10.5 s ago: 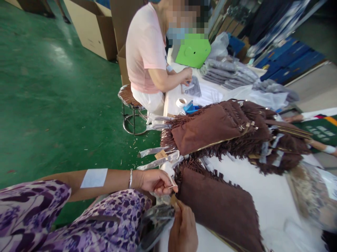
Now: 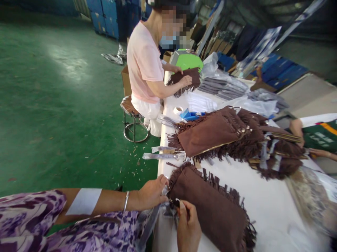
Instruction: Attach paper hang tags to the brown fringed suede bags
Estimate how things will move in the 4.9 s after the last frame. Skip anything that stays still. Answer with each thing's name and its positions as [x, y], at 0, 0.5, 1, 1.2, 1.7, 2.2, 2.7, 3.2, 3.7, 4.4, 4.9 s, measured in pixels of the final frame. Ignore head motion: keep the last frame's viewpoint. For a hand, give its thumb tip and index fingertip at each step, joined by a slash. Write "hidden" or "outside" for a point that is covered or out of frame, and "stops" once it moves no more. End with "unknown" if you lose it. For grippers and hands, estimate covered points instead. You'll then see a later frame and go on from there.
brown fringed suede bag: [211, 206] [210, 207] [210, 204] [209, 203] [207, 200] [208, 199] [207, 204] [201, 201] [200, 204] [209, 207] [207, 201]
brown paper hang tag: [178, 205] hidden hidden hidden hidden hidden hidden hidden [190, 231] hidden hidden
left hand: [164, 198]/[168, 187] [159, 200]/[162, 201] [158, 199]/[169, 200] [158, 199]/[168, 200] [158, 199]/[169, 200] [167, 193]/[170, 198] [171, 189]/[166, 198] [170, 198]/[163, 210] [163, 216]/[160, 213] [164, 217]/[162, 206] [163, 190]/[163, 187]
right hand: [183, 204]/[181, 204] [179, 203]/[178, 201] [175, 198]/[174, 196] [172, 198]/[173, 196] [168, 198]/[169, 197] [172, 196]/[171, 194] [173, 197]/[170, 195] unknown

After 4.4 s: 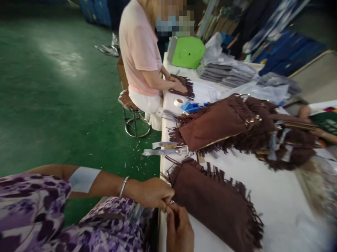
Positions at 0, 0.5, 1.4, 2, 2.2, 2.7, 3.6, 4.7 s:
brown fringed suede bag: [213, 203] [211, 196] [213, 198] [213, 199] [212, 197] [213, 194] stops
left hand: [167, 215]/[164, 204] [165, 187]/[165, 184] [164, 196]/[169, 187] [160, 190]/[166, 189] [160, 190]/[166, 190] [168, 187]/[166, 189] [169, 190]/[167, 190] [177, 172]/[177, 176]
right hand: [171, 209]/[168, 208] [178, 197]/[176, 198] [179, 196]/[177, 197] [176, 193]/[174, 196] [175, 193]/[173, 195] [174, 188]/[171, 191] [174, 189]/[169, 191] [175, 183]/[172, 184]

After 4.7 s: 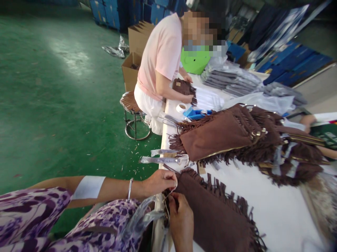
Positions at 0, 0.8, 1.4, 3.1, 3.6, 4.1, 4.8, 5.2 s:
brown fringed suede bag: [215, 213] [214, 221] [214, 221] [219, 229] [226, 207] [233, 182] [220, 132] [219, 132]
brown fringed suede bag: hidden hidden hidden hidden hidden [206, 220] [206, 220] [218, 227]
brown paper hang tag: [166, 218] [167, 235] [158, 215] hidden hidden hidden hidden hidden
left hand: [176, 185]/[176, 189] [171, 199]/[169, 198] [166, 197]/[171, 200] [173, 206]/[181, 203] unknown
right hand: [173, 197]/[170, 197] [177, 200]/[174, 200] [164, 224]/[163, 206] unknown

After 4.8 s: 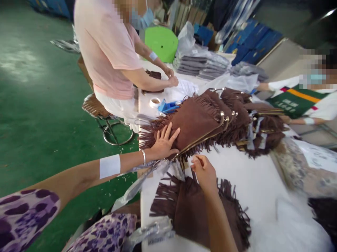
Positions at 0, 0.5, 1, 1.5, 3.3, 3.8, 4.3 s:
brown fringed suede bag: [194, 124] [192, 124] [184, 132] stops
brown fringed suede bag: [199, 213] [207, 217] [209, 228] [207, 227] hidden hidden [203, 237]
left hand: [178, 152]/[180, 130] [178, 151]/[180, 130] [178, 244]/[170, 237] [173, 249]/[174, 247] unknown
right hand: [196, 159]/[194, 159] [188, 236]/[184, 217] outside/[187, 237] outside/[190, 241] unknown

